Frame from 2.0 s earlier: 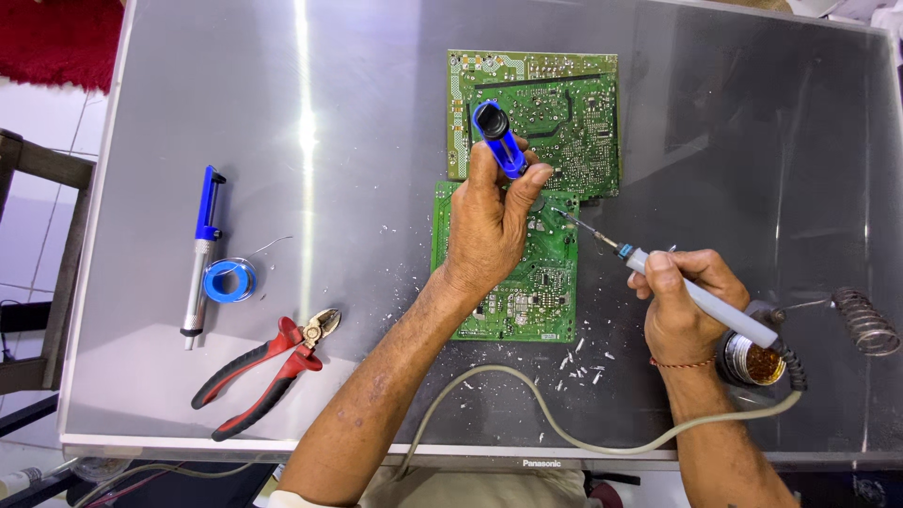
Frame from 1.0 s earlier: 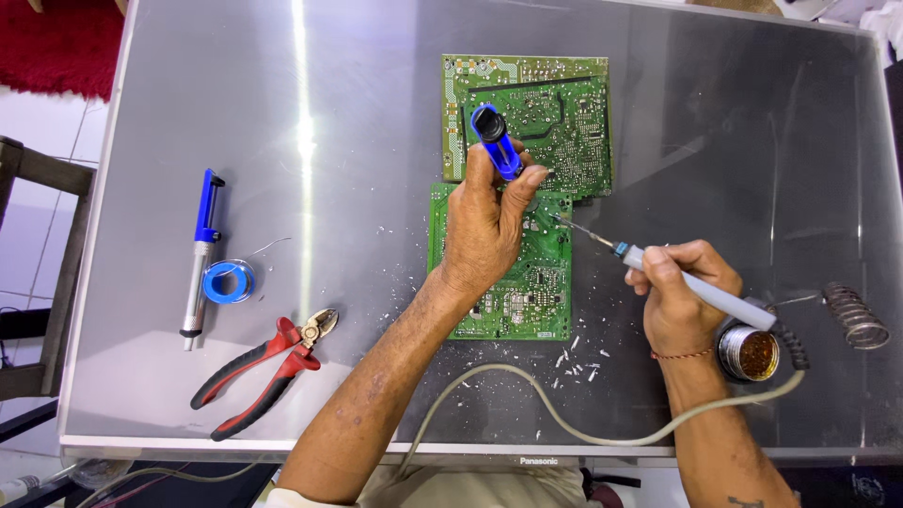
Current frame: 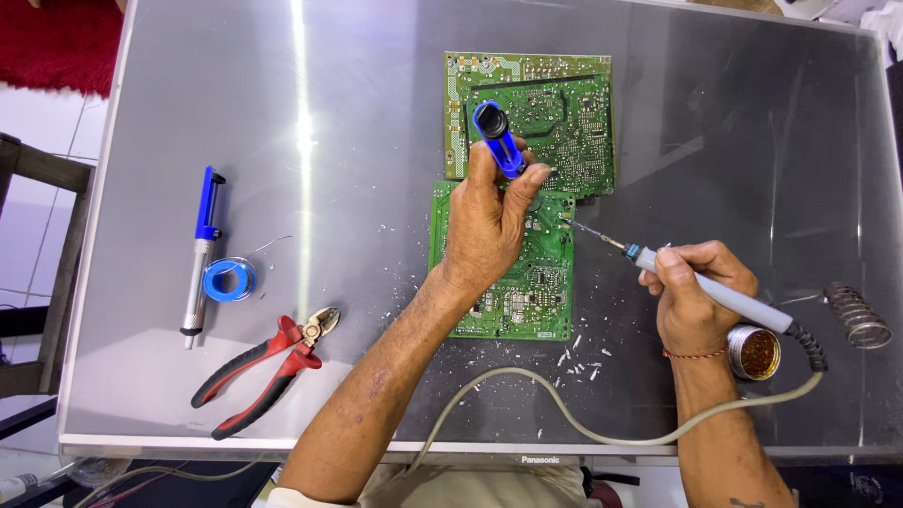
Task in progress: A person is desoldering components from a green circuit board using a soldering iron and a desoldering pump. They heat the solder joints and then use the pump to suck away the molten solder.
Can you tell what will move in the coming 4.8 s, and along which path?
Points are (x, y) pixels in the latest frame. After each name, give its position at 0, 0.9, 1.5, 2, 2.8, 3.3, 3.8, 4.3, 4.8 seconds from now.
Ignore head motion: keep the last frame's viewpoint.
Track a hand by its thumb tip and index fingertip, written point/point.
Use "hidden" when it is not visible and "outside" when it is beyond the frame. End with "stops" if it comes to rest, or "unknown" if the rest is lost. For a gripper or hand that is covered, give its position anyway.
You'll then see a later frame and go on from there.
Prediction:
blue and silver desoldering pump: (508, 155) (509, 158) (481, 146) (494, 146) (497, 146) (501, 147) (493, 146) (500, 154) (512, 156)
left hand: (537, 173)/(519, 152) (538, 171)/(521, 153) (511, 148)/(495, 134) (525, 154)/(507, 141) (529, 158)/(510, 147) (532, 160)/(511, 148) (528, 157)/(509, 140) (533, 166)/(517, 146) (544, 174)/(523, 159)
right hand: (665, 253)/(665, 261) (673, 257)/(673, 266) (668, 257)/(671, 264) (667, 260)/(671, 270) (666, 261)/(670, 268) (665, 260)/(668, 270) (666, 259)/(670, 269) (655, 270)/(662, 265) (656, 266)/(663, 265)

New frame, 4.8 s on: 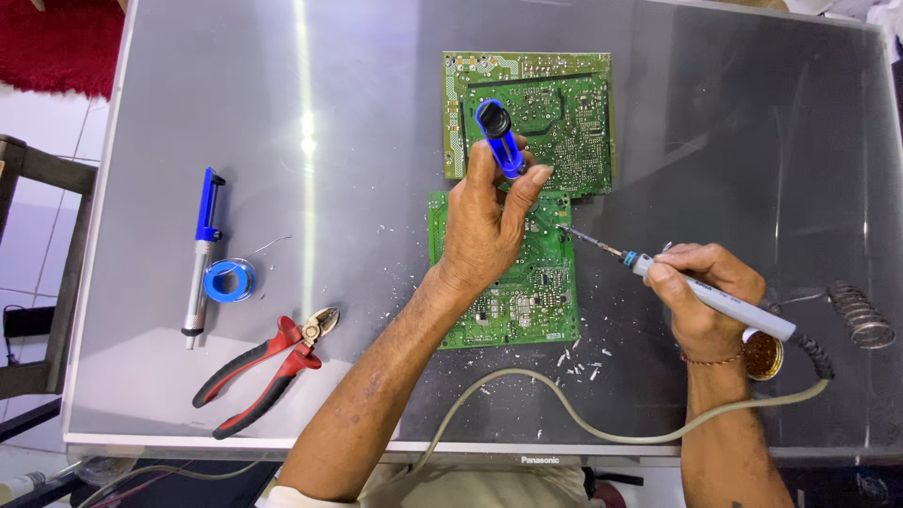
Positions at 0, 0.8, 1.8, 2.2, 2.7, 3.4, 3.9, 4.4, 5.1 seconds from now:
blue and silver desoldering pump: (508, 155) (511, 158) (512, 159) (513, 160) (512, 159) (491, 150) (479, 140) (444, 125) (456, 146)
left hand: (540, 173)/(520, 158) (542, 176)/(525, 151) (540, 176)/(525, 154) (541, 177)/(526, 154) (541, 177)/(524, 156) (519, 149)/(511, 134) (444, 120)/(499, 161) (362, 27)/(457, 163) (406, 48)/(478, 154)

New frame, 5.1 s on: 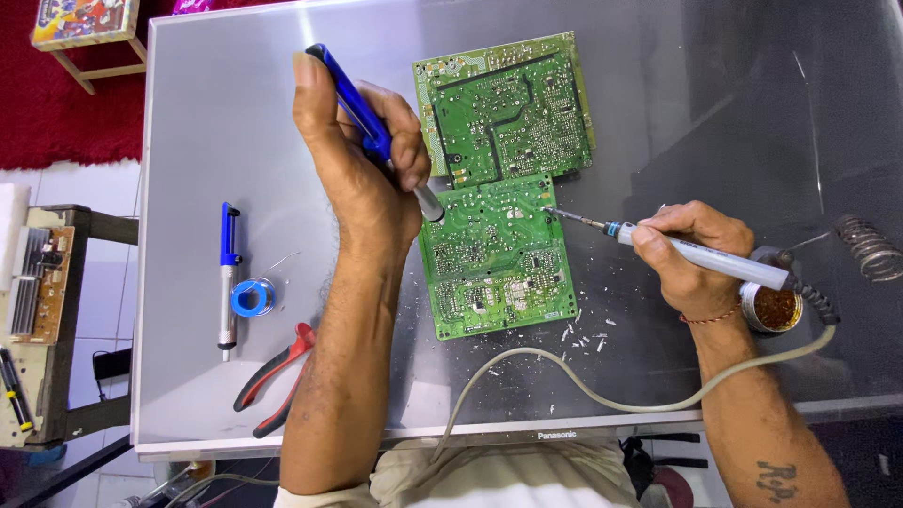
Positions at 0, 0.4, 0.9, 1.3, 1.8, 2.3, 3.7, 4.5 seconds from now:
blue and silver desoldering pump: (377, 140) (392, 149) (304, 194) (304, 212) (305, 208) (296, 202) (317, 196) (299, 200)
left hand: (308, 66)/(403, 145) (359, 108)/(402, 62) (291, 187)/(307, 155) (301, 217)/(299, 190) (284, 222)/(343, 246) (269, 193)/(304, 145) (283, 181)/(297, 136) (254, 191)/(262, 151)
right hand: (643, 227)/(647, 229) (642, 226)/(646, 226) (641, 227)/(647, 224) (641, 228)/(645, 224) (641, 228)/(646, 222) (642, 229)/(645, 224) (645, 232)/(648, 225) (665, 222)/(663, 221)

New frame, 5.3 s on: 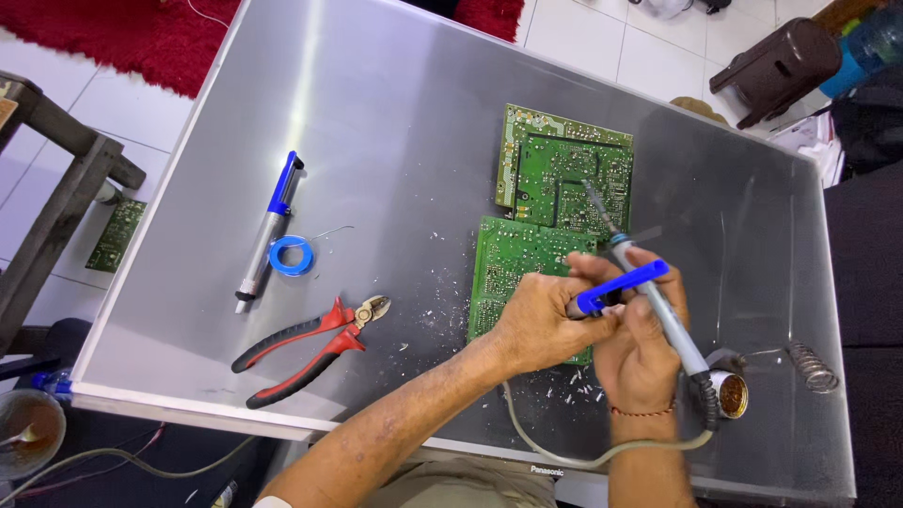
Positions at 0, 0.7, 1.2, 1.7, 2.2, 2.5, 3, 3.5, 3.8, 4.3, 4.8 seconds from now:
blue and silver desoldering pump: (593, 301) (592, 321) (502, 249) (476, 243) (483, 246) (476, 247) (438, 212) (456, 140) (452, 163) (460, 172) (467, 175)
grey-blue soldering iron: (646, 284) (627, 286) (629, 289) (596, 325) (592, 324) (598, 322) (677, 330) (664, 262) (630, 254) (621, 261) (616, 262)
left hand: (613, 311)/(586, 325) (614, 337)/(586, 341) (523, 223)/(510, 272) (457, 187)/(481, 241) (465, 189)/(484, 244) (456, 193)/(483, 247) (423, 176)/(458, 215) (484, 131)/(480, 137) (482, 155)/(482, 166) (489, 166)/(488, 177) (496, 171)/(492, 183)
right hand: (641, 301)/(635, 253) (607, 324)/(620, 282) (591, 309)/(622, 277) (529, 337)/(580, 317) (533, 338)/(576, 315) (539, 333)/(586, 317) (672, 362)/(677, 313) (660, 250)/(649, 247) (624, 241)/(619, 244) (620, 249)/(618, 254) (612, 249)/(611, 252)

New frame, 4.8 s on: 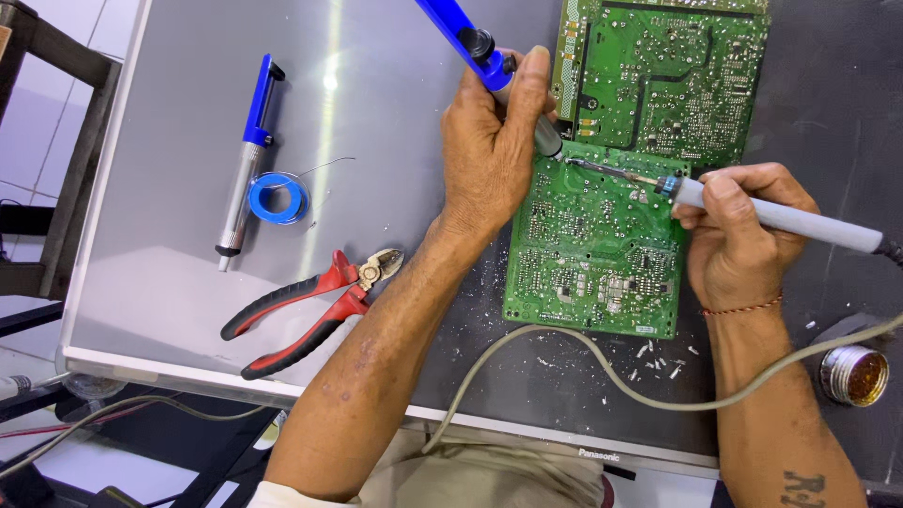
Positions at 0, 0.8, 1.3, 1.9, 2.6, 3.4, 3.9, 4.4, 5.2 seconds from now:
blue and silver desoldering pump: (494, 73) (504, 89) (507, 93) (507, 95) (503, 96) (505, 96) (502, 95) (502, 95) (511, 100)
left hand: (539, 61)/(533, 84) (549, 73)/(539, 93) (551, 76)/(541, 93) (553, 81)/(541, 99) (546, 77)/(540, 93) (549, 76)/(541, 94) (546, 75)/(539, 95) (543, 75)/(536, 93) (553, 109)/(530, 103)
right hand: (716, 181)/(712, 185) (721, 182)/(718, 188) (722, 184)/(720, 191) (722, 184)/(723, 192) (721, 183)/(726, 193) (721, 179)/(721, 192) (722, 182)/(726, 191) (720, 183)/(731, 192) (719, 181)/(720, 191)

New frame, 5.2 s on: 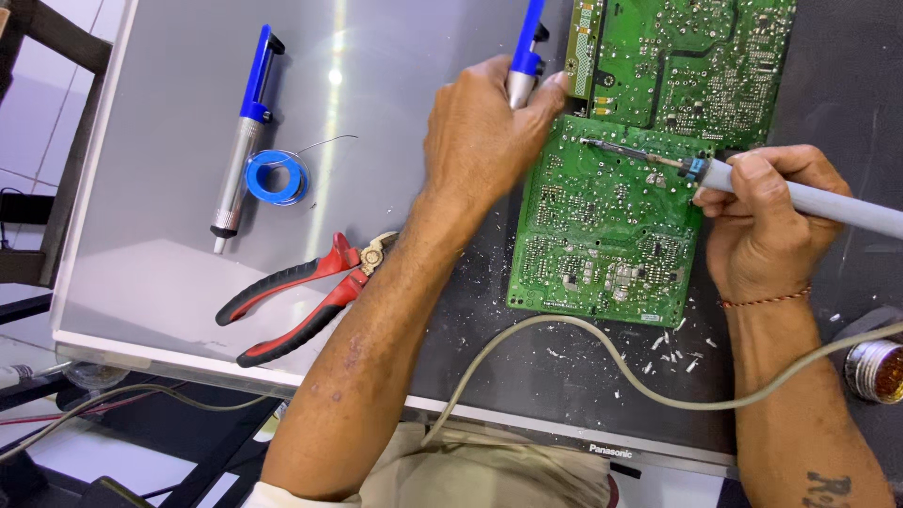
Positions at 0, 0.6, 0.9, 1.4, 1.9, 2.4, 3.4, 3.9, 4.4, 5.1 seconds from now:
blue and silver desoldering pump: (523, 73) (531, 83) stops
grey-blue soldering iron: (746, 182) (744, 184) (742, 186) (741, 190) (741, 190) (742, 187) (746, 186) (745, 186) (738, 191) (741, 211)
left hand: (569, 81)/(543, 77) (560, 105)/(535, 128) (561, 106)/(534, 126) (567, 106)/(541, 124) (566, 106)/(537, 125) (566, 103)/(541, 116) (572, 101)/(549, 117) (573, 101)/(550, 115) (573, 102)/(552, 118) (570, 100)/(548, 123)
right hand: (746, 161)/(746, 172) (743, 162)/(748, 172) (742, 166)/(742, 172) (742, 166)/(745, 186) (738, 167)/(745, 188) (741, 168)/(735, 174) (744, 168)/(744, 178) (746, 167)/(743, 178) (741, 170)/(747, 184) (728, 187)/(726, 191)

